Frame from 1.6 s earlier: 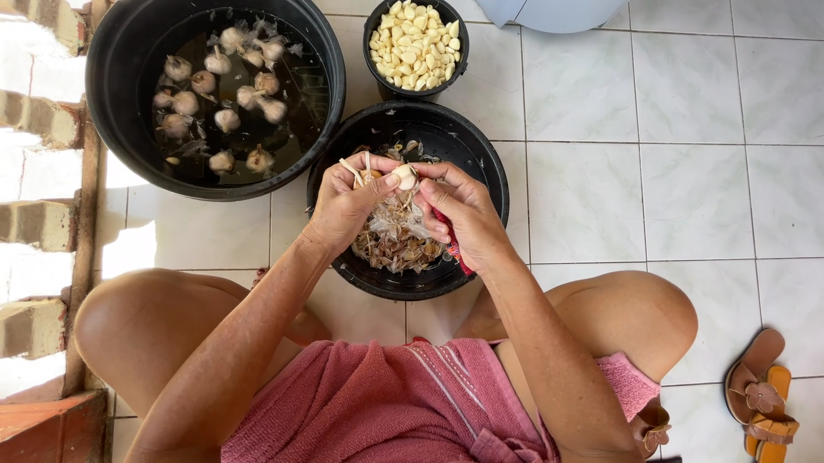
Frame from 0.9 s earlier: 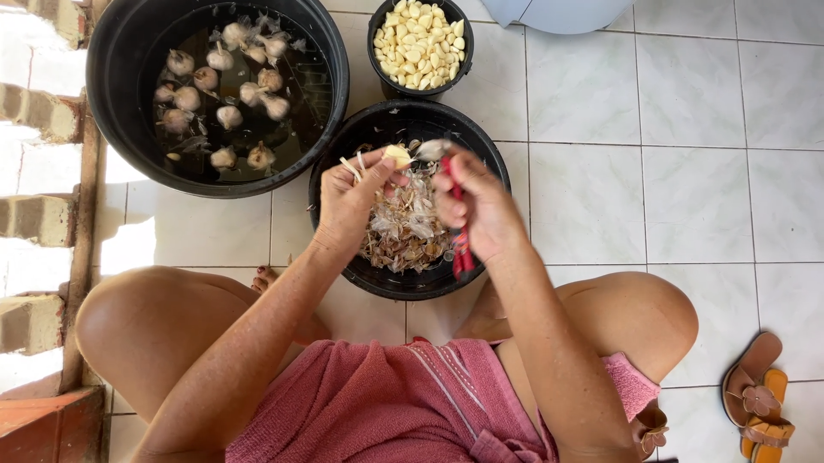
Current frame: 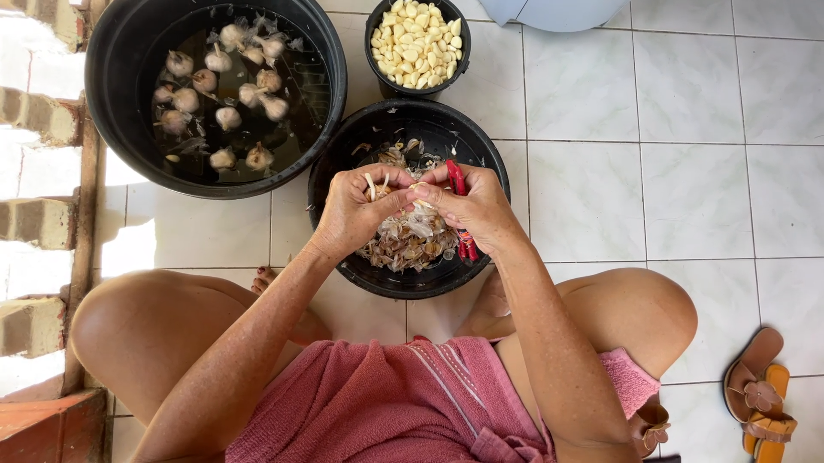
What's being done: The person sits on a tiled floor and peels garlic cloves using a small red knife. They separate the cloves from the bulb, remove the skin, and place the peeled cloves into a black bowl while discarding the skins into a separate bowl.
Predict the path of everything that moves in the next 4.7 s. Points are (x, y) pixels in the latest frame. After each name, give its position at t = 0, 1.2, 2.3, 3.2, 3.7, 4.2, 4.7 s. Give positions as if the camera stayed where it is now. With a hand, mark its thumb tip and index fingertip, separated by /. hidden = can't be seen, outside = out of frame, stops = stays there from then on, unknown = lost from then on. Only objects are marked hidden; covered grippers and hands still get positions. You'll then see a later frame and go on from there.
small red knife: (461, 208) (457, 191) (454, 184) (468, 203) (452, 195) (456, 186) (448, 200)
left hand: (417, 192)/(413, 184) (413, 181)/(407, 173) (411, 176)/(410, 169) (402, 180)/(395, 179) (401, 165)/(405, 175) (409, 176)/(408, 175) (407, 180)/(404, 174)
right hand: (417, 190)/(420, 184) (418, 177)/(422, 173) (423, 182)/(421, 179) (454, 193)/(440, 161) (411, 191)/(412, 165) (414, 180)/(414, 175) (420, 179)/(417, 187)

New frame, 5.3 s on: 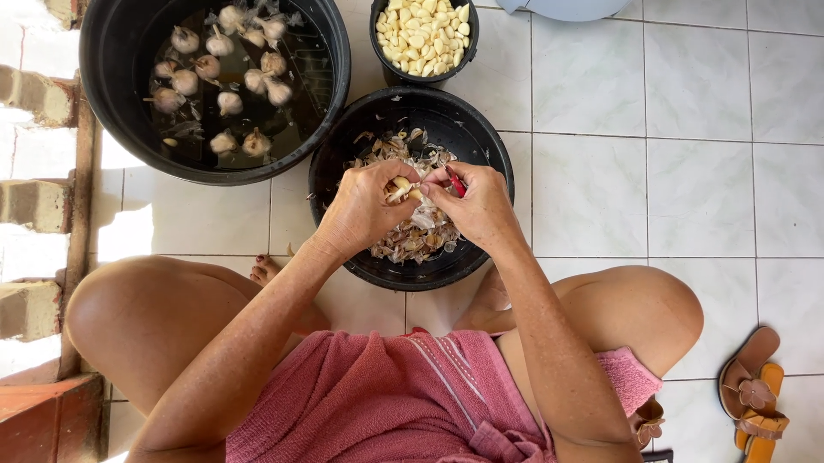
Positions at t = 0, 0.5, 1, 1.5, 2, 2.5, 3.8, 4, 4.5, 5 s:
small red knife: (458, 188) (453, 187) (449, 193) (459, 189) (465, 175) (452, 184) (434, 194) (438, 197) (425, 186) (426, 181)
garlic bulb piece with cloves: (400, 188) (387, 176) (389, 175) (378, 159) (377, 97) (406, 173) (388, 169) (390, 172) stops
left hand: (414, 202)/(417, 183) (412, 183)/(408, 169) (411, 180)/(409, 168) (390, 151)/(393, 143) (388, 89)/(389, 74) (416, 195)/(415, 164) (411, 175)/(401, 159) stops
right hand: (428, 191)/(427, 190) (437, 168)/(430, 178) (427, 183)/(425, 180) (449, 198)/(451, 193) (461, 187)/(459, 174) (408, 185)/(418, 176) (421, 197)/(418, 157) (422, 197)/(417, 157) (418, 190)/(410, 160) (413, 182)/(406, 159)

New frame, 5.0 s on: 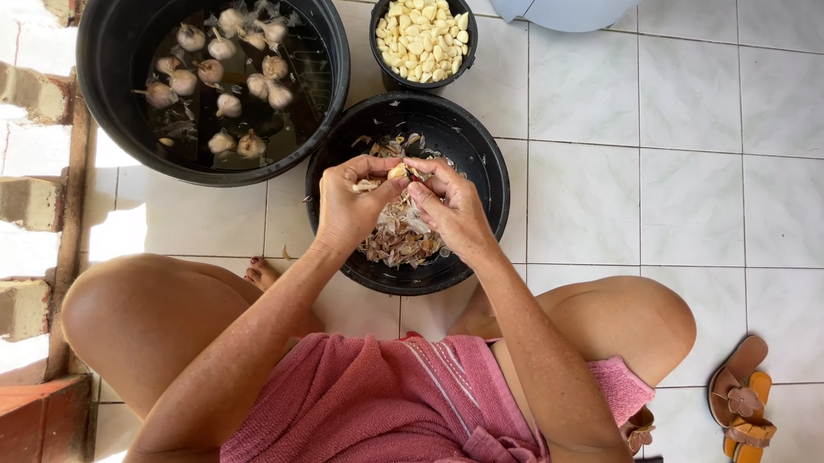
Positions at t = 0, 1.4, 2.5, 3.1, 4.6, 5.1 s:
small red knife: (422, 183) (461, 232) (456, 202) (451, 197) (463, 193) (445, 196)
garlic bulb piece with cloves: (386, 177) (390, 170) (398, 175) (402, 172) (396, 181) (389, 124)
left hand: (411, 180)/(400, 163) (409, 183)/(405, 154) (413, 189)/(406, 175) (413, 184)/(408, 176) (405, 172)/(412, 170) (397, 120)/(396, 117)
right hand: (410, 184)/(403, 161) (442, 170)/(418, 157) (417, 177)/(421, 173) (420, 169)/(422, 164) (436, 178)/(439, 179) (435, 204)/(435, 197)

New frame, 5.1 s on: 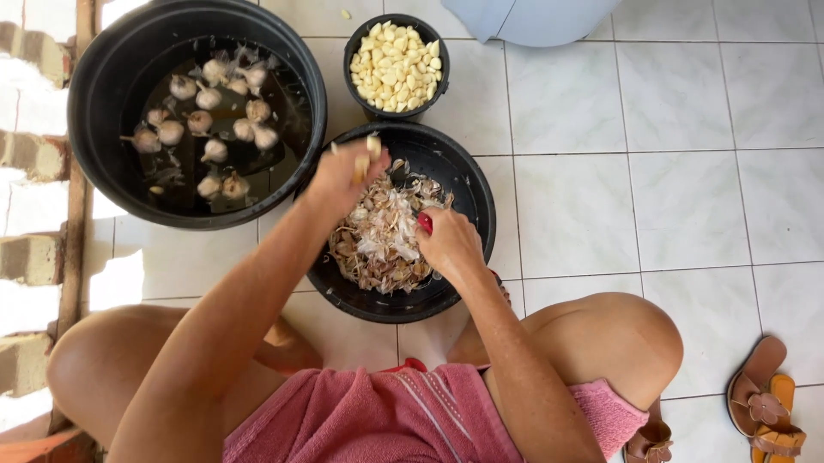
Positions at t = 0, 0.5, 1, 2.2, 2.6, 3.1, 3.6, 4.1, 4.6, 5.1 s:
small red knife: (426, 224) (433, 211) (417, 222) (435, 242) (421, 249) (386, 224) (384, 223) (415, 260) (436, 240) (407, 253)
garlic bulb piece with cloves: (363, 159) (348, 163) (371, 209) (351, 215) (358, 218) (356, 216) (357, 219) (377, 210) (372, 216) (369, 208)
left hand: (369, 156)/(371, 152) (350, 158)/(364, 138) (374, 225)/(372, 181) (371, 229)/(374, 198) (378, 217)/(372, 209) (370, 212)/(367, 197) (369, 219)/(366, 203) (383, 218)/(378, 191) (368, 214)/(372, 207) (371, 212)/(371, 202)
right hand: (416, 233)/(416, 226) (415, 213)/(424, 222) (377, 227)/(384, 214) (395, 210)/(399, 212) (404, 203)/(388, 196) (380, 226)/(378, 193) (381, 223)/(376, 202) (404, 204)/(391, 203) (416, 197)/(410, 182) (380, 225)/(379, 202)

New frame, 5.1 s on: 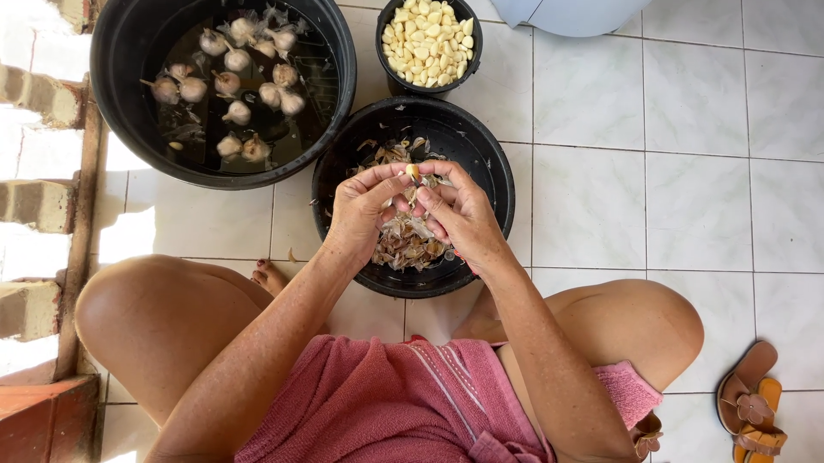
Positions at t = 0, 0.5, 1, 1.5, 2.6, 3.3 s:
small red knife: (444, 221) (451, 229) (460, 232) (464, 233) (465, 201) (466, 187)
garlic bulb piece with cloves: (408, 174) (404, 170) (409, 181) (410, 186) (410, 87) (415, 117)
left hand: (411, 178)/(410, 168) (407, 173)/(405, 168) (408, 180)/(413, 173) (408, 186)/(414, 178) (407, 72)/(413, 82) (416, 114)/(417, 83)
right hand: (420, 190)/(419, 168) (427, 184)/(418, 170) (432, 187)/(422, 174) (446, 183)/(427, 176) (448, 199)/(446, 194) (432, 174)/(436, 161)

